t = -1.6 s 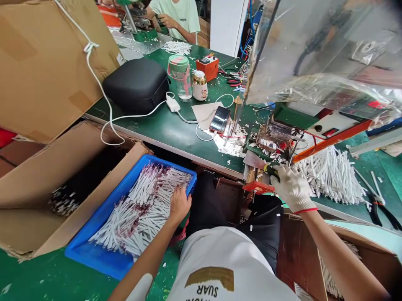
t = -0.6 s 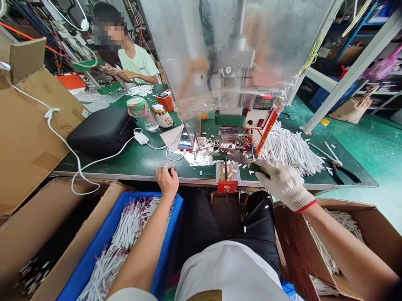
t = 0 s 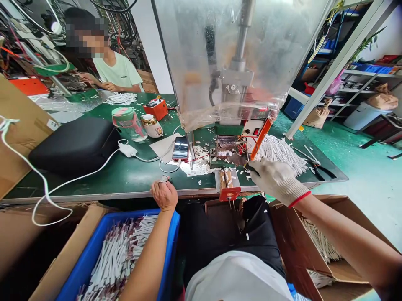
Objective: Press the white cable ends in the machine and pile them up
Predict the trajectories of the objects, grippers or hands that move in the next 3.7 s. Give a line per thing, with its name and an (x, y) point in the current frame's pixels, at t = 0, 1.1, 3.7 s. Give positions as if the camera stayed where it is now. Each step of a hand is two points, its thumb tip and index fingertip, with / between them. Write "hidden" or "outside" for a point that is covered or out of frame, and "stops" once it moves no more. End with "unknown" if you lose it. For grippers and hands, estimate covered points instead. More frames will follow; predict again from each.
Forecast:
right hand: (252, 170)/(253, 167) (228, 166)/(229, 156) unknown

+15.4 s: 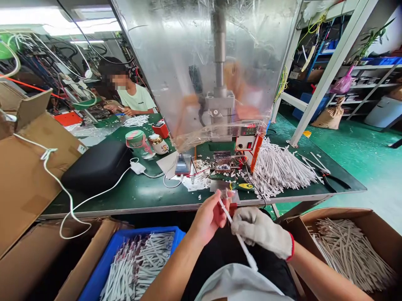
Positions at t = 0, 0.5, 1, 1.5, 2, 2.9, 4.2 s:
short white cable: (237, 234) (218, 198) (231, 189) (228, 185) (229, 186) (227, 186) (199, 207)
left hand: (221, 189)/(233, 196) (208, 185)/(209, 192) (212, 183)/(214, 191) (204, 201)/(205, 208) (214, 195)/(215, 201) (231, 181)/(227, 186) (203, 202)/(203, 211)
right hand: (232, 223)/(238, 230) (215, 197)/(216, 201) (226, 181)/(229, 190) (226, 176)/(228, 184) (226, 176)/(227, 183) (310, 160)/(316, 165) (224, 173)/(229, 179)

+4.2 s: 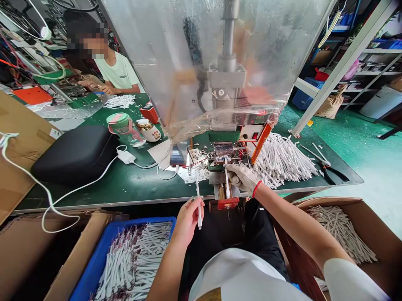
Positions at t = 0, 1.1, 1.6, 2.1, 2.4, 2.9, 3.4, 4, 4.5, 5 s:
short white cable: (199, 202) hidden hidden (212, 172) (202, 178) (182, 190) (180, 193) hidden hidden hidden
short white cable: (227, 180) (226, 179) (226, 179) (221, 177) (211, 180) (196, 201) (195, 201) (215, 203) hidden hidden
short white cable: hidden hidden hidden hidden hidden (230, 180) (228, 178) (226, 177) (226, 177) (218, 180)

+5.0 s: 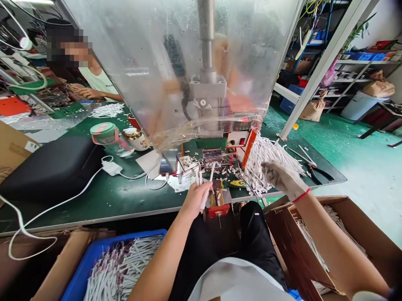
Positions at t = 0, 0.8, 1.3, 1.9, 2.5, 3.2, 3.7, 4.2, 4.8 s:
short white cable: (208, 186) (188, 208) (214, 210) hidden hidden hidden hidden hidden hidden
short white cable: hidden (220, 184) (219, 184) (219, 184) (182, 206) (202, 194) hidden hidden hidden
short white cable: hidden hidden hidden hidden (222, 189) (219, 187) (219, 183) (219, 183) (179, 209)
left hand: (212, 180)/(210, 189) (193, 199)/(193, 208) (213, 214)/(211, 221) (219, 181)/(215, 185) (190, 187)/(187, 198) (202, 198)/(198, 209) (200, 205)/(198, 212) (220, 178)/(220, 186) (186, 193)/(184, 206)
right hand: (257, 163)/(257, 170) (215, 171)/(218, 179) (221, 207)/(226, 213) (264, 158)/(267, 160) (219, 178)/(221, 188) (219, 174)/(225, 181) (249, 179)/(251, 187) (269, 157)/(270, 159) (214, 172)/(220, 177)

